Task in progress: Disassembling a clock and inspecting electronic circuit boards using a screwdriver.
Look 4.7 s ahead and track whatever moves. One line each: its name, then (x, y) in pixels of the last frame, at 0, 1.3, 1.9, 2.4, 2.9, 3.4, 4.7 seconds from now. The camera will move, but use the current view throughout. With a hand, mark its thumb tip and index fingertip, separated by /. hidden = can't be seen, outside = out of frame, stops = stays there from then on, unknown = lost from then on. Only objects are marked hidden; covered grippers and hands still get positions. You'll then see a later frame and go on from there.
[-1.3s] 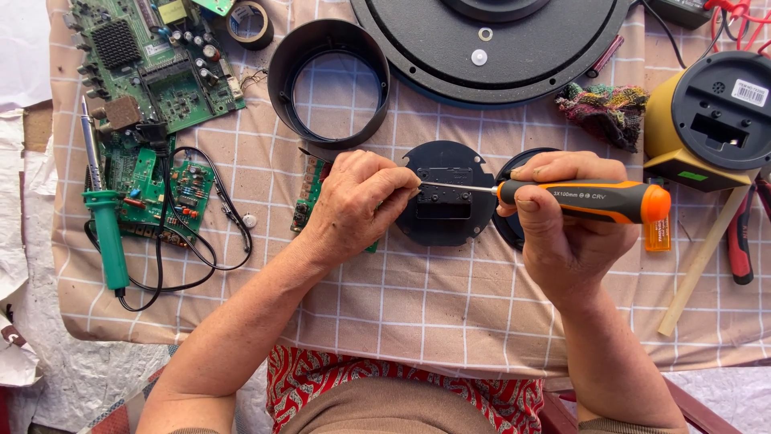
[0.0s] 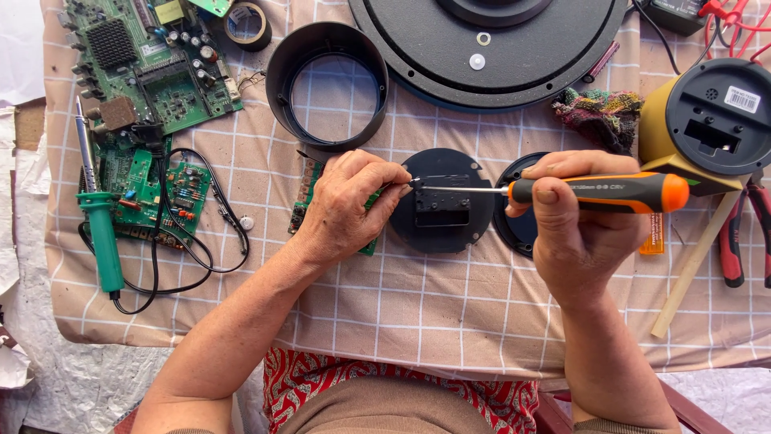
orange and black screwdriver: (590, 193) (587, 204) (608, 206) (584, 208) (584, 202) (585, 197) (605, 207)
left hand: (403, 187)/(405, 179) (400, 189)/(404, 183) (395, 199)/(399, 199) (393, 198)/(400, 196) (405, 193)/(408, 193) (412, 200)/(408, 188) (396, 197)/(402, 198)
right hand: (549, 180)/(557, 175) (544, 193)/(557, 186) (563, 195)/(570, 186) (540, 200)/(553, 188) (539, 191)/(553, 185) (540, 188)/(552, 182) (560, 197)/(566, 188)

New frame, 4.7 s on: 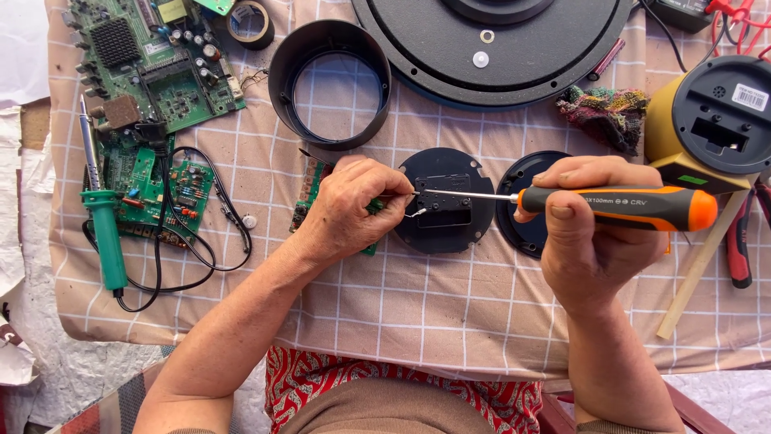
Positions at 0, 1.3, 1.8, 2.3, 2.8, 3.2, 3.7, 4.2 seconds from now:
orange and black screwdriver: (611, 205) (615, 204) (618, 185) (624, 184) (616, 192) (620, 185) (624, 176) (630, 174)
left hand: (399, 195)/(404, 196) (421, 240)/(415, 170) (422, 234)/(415, 173) (423, 234)/(418, 171) (426, 235)/(423, 172) (426, 234)/(423, 171) (427, 234)/(424, 172) (423, 243)/(413, 180)
right hand: (565, 195)/(571, 186) (581, 189)/(580, 184) (592, 173)/(579, 172) (601, 173)/(589, 169) (591, 185)/(582, 176) (594, 175)/(586, 170) (604, 163)/(586, 167) (610, 160)/(589, 165)

